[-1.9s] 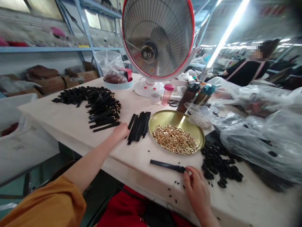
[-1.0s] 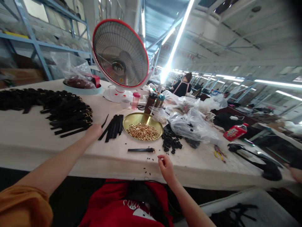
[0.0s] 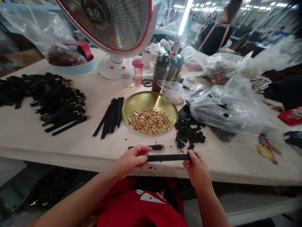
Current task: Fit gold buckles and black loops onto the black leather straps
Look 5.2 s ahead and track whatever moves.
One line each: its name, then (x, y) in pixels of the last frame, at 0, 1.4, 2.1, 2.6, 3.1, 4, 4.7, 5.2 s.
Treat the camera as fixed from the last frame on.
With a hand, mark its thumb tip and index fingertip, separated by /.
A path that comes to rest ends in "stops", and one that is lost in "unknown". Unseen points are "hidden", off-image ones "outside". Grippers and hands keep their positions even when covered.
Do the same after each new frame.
black leather strap: (168, 158) (148, 166) (149, 164) (143, 158) (140, 156) (143, 158) (144, 150) (148, 156)
left hand: (148, 160)/(151, 151) (156, 146)/(161, 147) (156, 145)/(161, 146) (150, 142)/(154, 142) (148, 141)/(151, 142) (152, 146)/(155, 147) (152, 142)/(153, 144) (159, 144)/(161, 147)
right hand: (190, 152)/(190, 153) (145, 185)/(148, 188) (152, 172)/(154, 177) (180, 133)/(180, 134) (191, 117)/(189, 116) (185, 124)/(183, 121) (211, 114)/(211, 110) (211, 119)/(209, 114)

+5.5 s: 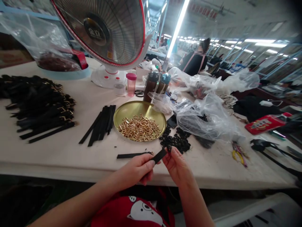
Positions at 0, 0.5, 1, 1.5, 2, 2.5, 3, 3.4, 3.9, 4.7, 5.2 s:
black leather strap: (155, 160) (148, 166) (150, 171) (145, 166) (137, 149) (129, 159) (136, 152) (135, 154) (140, 150) (139, 152) (138, 159)
gold buckle: hidden hidden hidden hidden hidden (153, 134) (146, 137) (146, 148) (147, 149) (147, 152) (150, 157)
small black loop: (169, 148) (153, 163) (153, 170) (149, 164) hidden hidden hidden hidden hidden hidden hidden
left hand: (156, 163)/(157, 167) (150, 168)/(150, 177) (151, 176)/(150, 183) (144, 169)/(150, 159) (137, 150)/(138, 154) (137, 151)/(137, 153) (145, 138)/(143, 141) (147, 147)/(145, 150) (145, 150)/(144, 151) (146, 152)/(145, 155) (148, 157)/(147, 160)
right hand: (172, 149)/(171, 149) (156, 165)/(155, 159) (154, 172)/(154, 168) (148, 164)/(147, 162) (151, 132)/(151, 133) (152, 132)/(155, 135) (147, 136)/(150, 136) (148, 149)/(146, 143) (146, 153)/(145, 150) (148, 159)/(151, 147) (150, 159)/(152, 148)

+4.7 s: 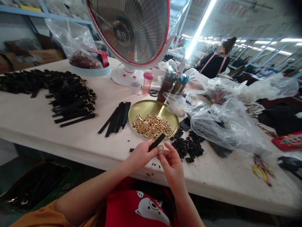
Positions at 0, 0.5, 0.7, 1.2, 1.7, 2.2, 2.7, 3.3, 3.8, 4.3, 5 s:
black leather strap: (152, 147) (152, 153) (153, 152) (156, 156) (155, 162) (160, 161) (159, 163) (158, 164) (158, 164) (158, 166) (161, 165)
gold buckle: (161, 149) (163, 154) (163, 154) (164, 153) (160, 160) (158, 160) (160, 164) (161, 165) (158, 166) stops
left hand: (160, 148)/(158, 151) (162, 153)/(160, 156) (163, 155)/(160, 159) (156, 159)/(155, 164) (157, 165)/(157, 168) (158, 162)/(156, 167) (158, 165)/(155, 168) (160, 167)/(156, 172) (157, 167)/(156, 173) (159, 168)/(156, 174) (160, 167)/(157, 171)
right hand: (161, 155)/(165, 144) (164, 155)/(166, 145) (162, 158)/(164, 147) (165, 154)/(165, 149) (162, 159)/(162, 159) (162, 161)/(161, 160) (164, 159)/(162, 162) (163, 161)/(163, 167) (161, 163)/(159, 163) (161, 163)/(160, 165) (161, 164)/(161, 167)

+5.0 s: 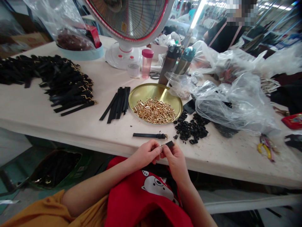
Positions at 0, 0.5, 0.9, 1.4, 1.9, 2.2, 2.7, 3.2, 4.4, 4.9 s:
black leather strap: (164, 146) (163, 147) (163, 146) (164, 144) (164, 145) (165, 145) (162, 141) (149, 136) (158, 136) (158, 137)
gold buckle: (161, 148) (162, 149) (161, 148) (161, 146) (162, 146) (162, 146) (158, 141) (154, 131) hidden hidden
small black loop: hidden hidden hidden hidden hidden hidden hidden hidden (174, 128) (167, 134)
left hand: (163, 148)/(160, 152) (163, 149)/(159, 150) (161, 148)/(158, 150) (163, 150)/(160, 150) (164, 149)/(159, 151) (165, 150)/(160, 151) (163, 141)/(163, 140) (160, 130)/(157, 135) (164, 134)/(162, 139) (161, 138)/(160, 143)
right hand: (164, 145)/(164, 149) (167, 143)/(164, 147) (164, 145)/(163, 147) (165, 145)/(164, 146) (165, 146)/(165, 148) (165, 146)/(165, 148) (167, 143)/(162, 141) (170, 117)/(172, 118) (178, 125)/(175, 125) (170, 135)/(169, 134)

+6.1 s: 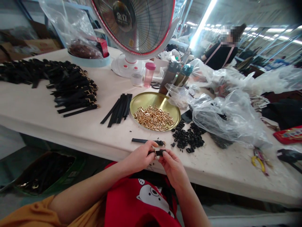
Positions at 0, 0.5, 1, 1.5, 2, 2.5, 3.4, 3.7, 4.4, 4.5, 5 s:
black leather strap: (155, 153) (156, 150) (156, 150) (157, 154) (158, 152) (155, 155) (152, 165) (153, 165) (154, 173) stops
small black loop: (161, 153) (161, 150) (159, 151) (158, 154) (160, 152) (158, 156) (154, 165) (154, 165) hidden hidden hidden
left hand: (155, 154)/(158, 148) (155, 152)/(159, 147) (155, 152)/(158, 146) (154, 154)/(159, 148) (156, 152)/(152, 159) (158, 154)/(156, 154) (153, 169)/(154, 164) (153, 167)/(153, 166) (153, 179)/(157, 179) (153, 176)/(158, 174) (152, 173)/(155, 174)
right hand: (163, 152)/(162, 150) (166, 149)/(165, 147) (162, 150)/(161, 153) (161, 153)/(159, 153) (166, 152)/(163, 157) (161, 154)/(158, 156) (158, 161)/(159, 162) (157, 164)/(158, 165) (158, 177)/(157, 179) (159, 174)/(158, 176) (158, 174)/(157, 176)

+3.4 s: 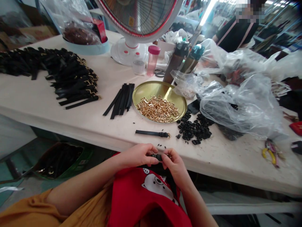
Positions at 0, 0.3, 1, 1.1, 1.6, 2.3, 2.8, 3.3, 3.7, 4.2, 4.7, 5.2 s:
black leather strap: (156, 157) (157, 157) (159, 164) (159, 164) (158, 165) (156, 163) (158, 162) (161, 144) (161, 147) (159, 140) (152, 133) (150, 133)
black leather strap: (112, 102) (112, 102) (112, 102) (112, 102) (112, 102) (112, 102) (112, 102) (112, 102) (112, 102) (112, 102) (112, 102) (114, 89)
gold buckle: hidden hidden hidden hidden hidden hidden hidden (168, 144) (168, 140) (168, 136) (168, 133) hidden
small black loop: (159, 157) (159, 157) hidden hidden hidden (159, 163) (161, 163) (163, 145) hidden hidden hidden hidden
left hand: (157, 161)/(159, 156) (157, 159)/(158, 158) (157, 170)/(162, 170) (158, 168)/(163, 165) (156, 165)/(159, 165) (158, 167)/(155, 170) (159, 165)/(155, 169) (161, 145)/(158, 152) (162, 146)/(157, 153) (161, 143)/(159, 146) (138, 110)/(137, 112) (117, 94)/(117, 97)
right hand: (162, 154)/(164, 154) (162, 156)/(163, 157) (163, 168)/(162, 170) (164, 165)/(163, 167) (163, 165)/(162, 167) (163, 162)/(163, 163) (165, 163)/(161, 158) (167, 143)/(164, 141) (165, 147)/(164, 148) (167, 139)/(163, 138) (164, 132)/(165, 126) (165, 135)/(164, 129)

